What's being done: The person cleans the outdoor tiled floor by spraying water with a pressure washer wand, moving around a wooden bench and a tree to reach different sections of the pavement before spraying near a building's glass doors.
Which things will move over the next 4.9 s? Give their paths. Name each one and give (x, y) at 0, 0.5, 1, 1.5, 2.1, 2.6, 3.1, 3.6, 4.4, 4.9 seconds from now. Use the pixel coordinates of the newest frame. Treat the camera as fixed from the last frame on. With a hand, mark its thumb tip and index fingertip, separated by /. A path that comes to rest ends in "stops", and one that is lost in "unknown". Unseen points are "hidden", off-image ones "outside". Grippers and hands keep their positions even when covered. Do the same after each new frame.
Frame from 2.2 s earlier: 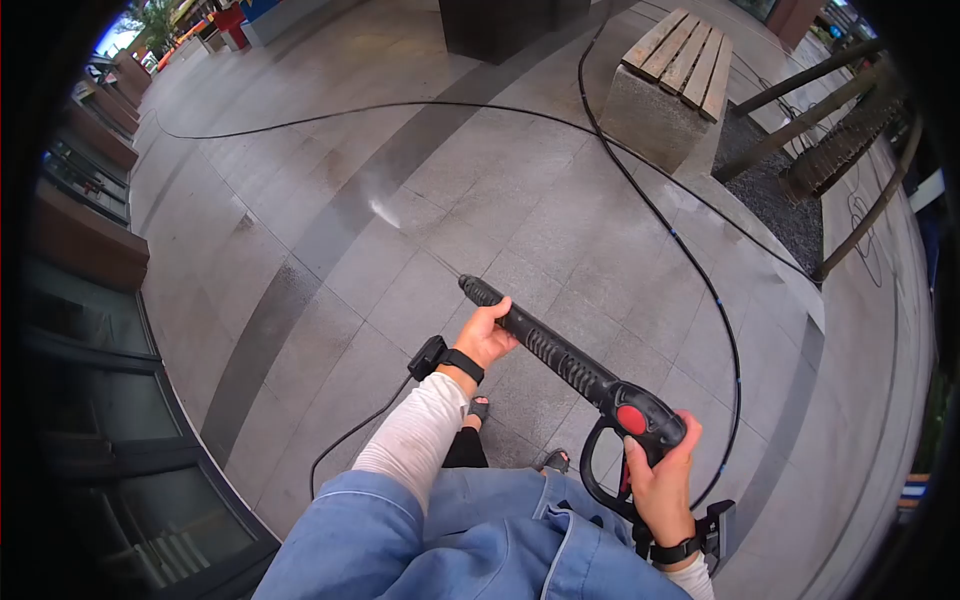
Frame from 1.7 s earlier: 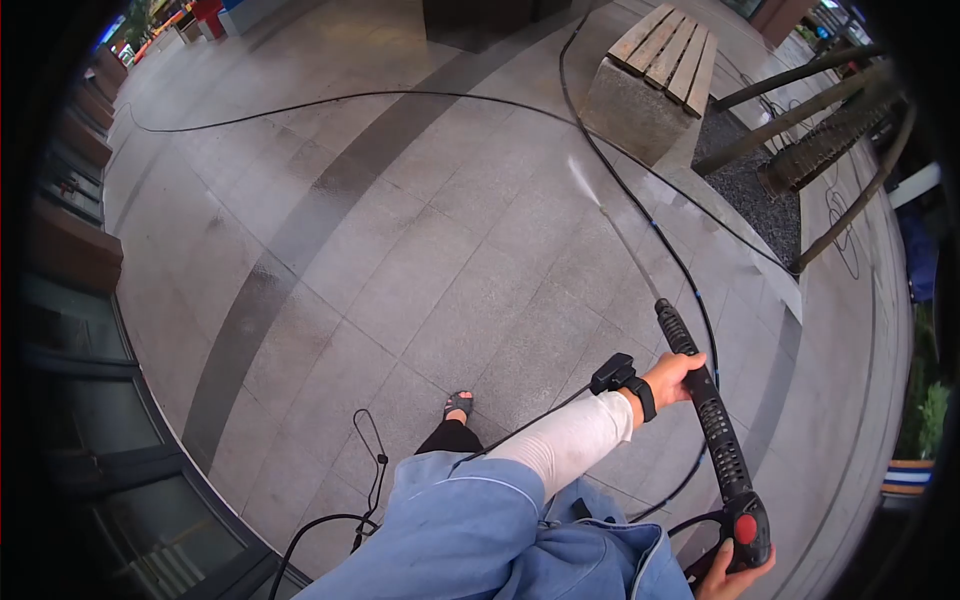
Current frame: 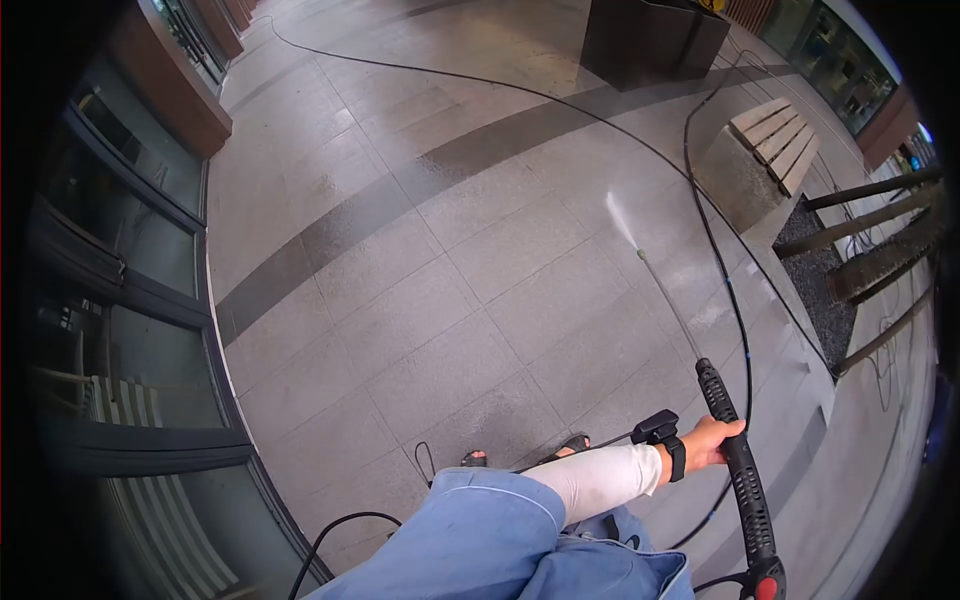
black pressure washer wand: hidden (526, 481) (394, 484) (580, 566) (553, 591) (355, 448) (426, 350) (452, 282) (455, 251) (455, 250)

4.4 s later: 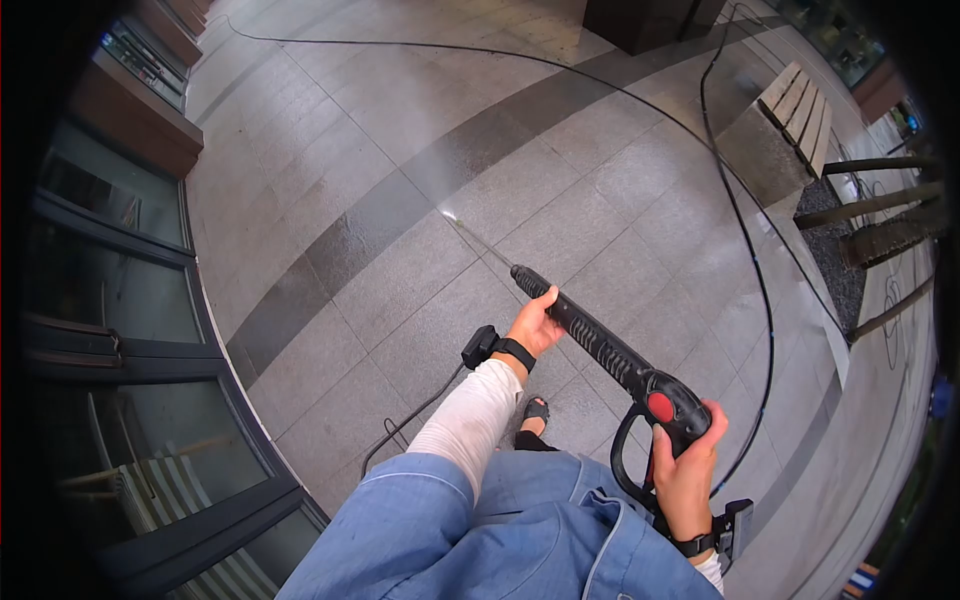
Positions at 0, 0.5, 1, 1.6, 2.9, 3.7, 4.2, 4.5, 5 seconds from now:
black pressure washer wand: (594, 339) (592, 336) (591, 330) (535, 338) (413, 289) (509, 175) (513, 206) (509, 196) (593, 262)
left hand: (555, 287)/(561, 295) (551, 284)/(559, 292) (550, 279)/(557, 286) (486, 307)/(495, 315) (393, 248)/(407, 253) (498, 153)/(506, 163) (503, 182)/(507, 192) (489, 177)/(494, 186) (592, 220)/(592, 232)

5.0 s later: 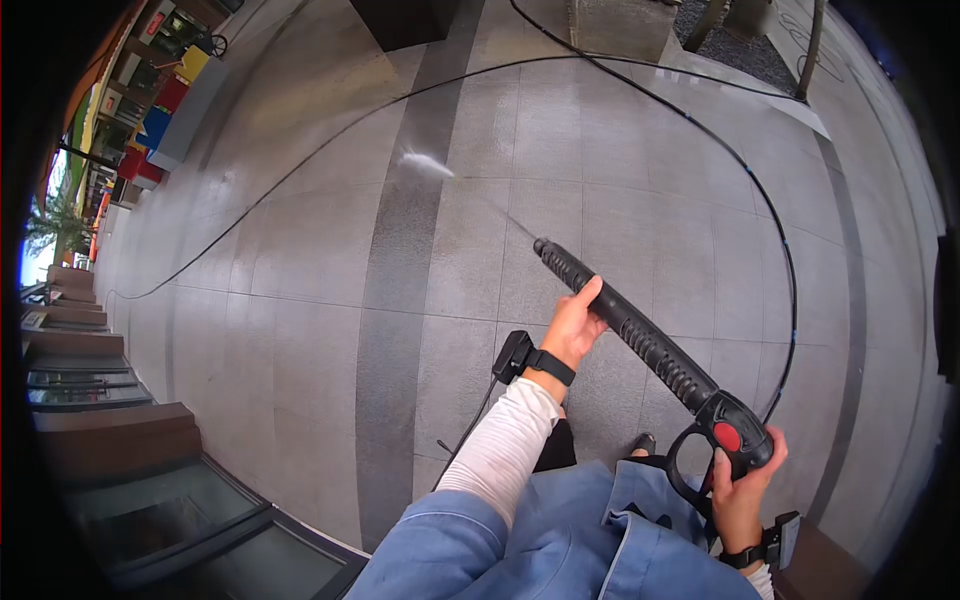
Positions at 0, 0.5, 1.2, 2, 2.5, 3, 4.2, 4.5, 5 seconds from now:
black pressure washer wand: (638, 333) (630, 444) (668, 399) (646, 390) (488, 339) (363, 405) (303, 289) (288, 179) (278, 349)
left hand: (596, 279)/(602, 287) (559, 435)/(565, 436) (591, 389)/(598, 389) (565, 377)/(572, 380) (449, 298)/(464, 298) (353, 394)/(366, 395) (308, 300)/(319, 299) (303, 154)/(316, 161) (287, 366)/(298, 366)
right hand: (725, 460)/(770, 428) (739, 439)/(754, 391) (772, 403)/(785, 361) (760, 397)/(774, 352) (617, 432)/(655, 384) (385, 425)/(392, 371) (300, 268)/(315, 225) (257, 254)/(265, 217) (267, 311)/(278, 273)

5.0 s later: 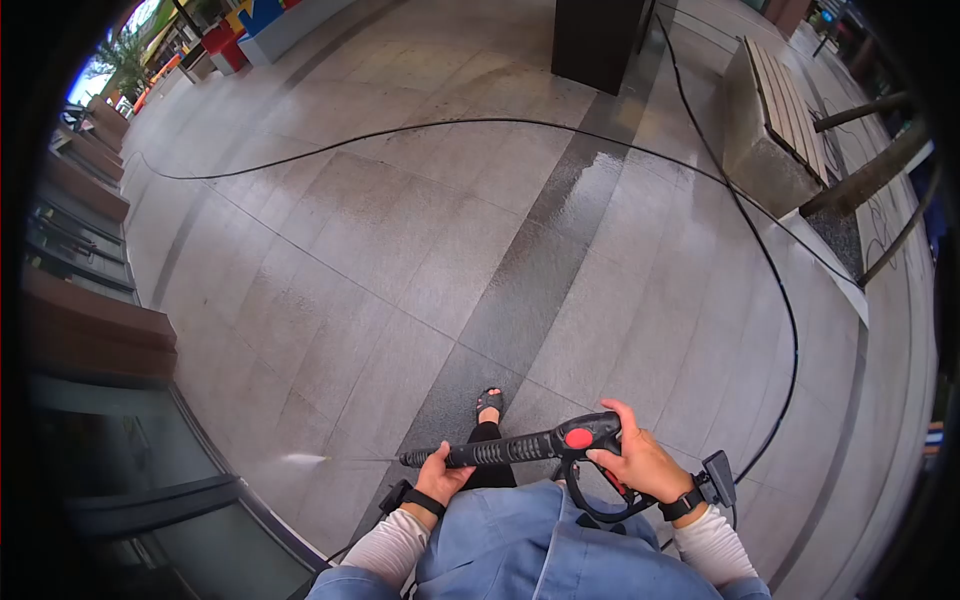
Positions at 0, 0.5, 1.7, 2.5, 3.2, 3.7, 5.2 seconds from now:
black pressure washer wand: (498, 451) (606, 387) (425, 437) (343, 467) (281, 524) (239, 508) (371, 474)
left hand: (445, 441)/(461, 444) (567, 341)/(572, 349) (393, 429)/(408, 428) (329, 443)/(340, 443) (286, 497)/(292, 498) (239, 476)/(246, 476) (368, 432)/(379, 438)
right hand: (598, 456)/(613, 408) (699, 481)/(738, 449) (500, 437)/(511, 391) (406, 502)/(405, 460) (303, 567)/(270, 534) (262, 561)/(238, 533) (415, 558)/(441, 541)

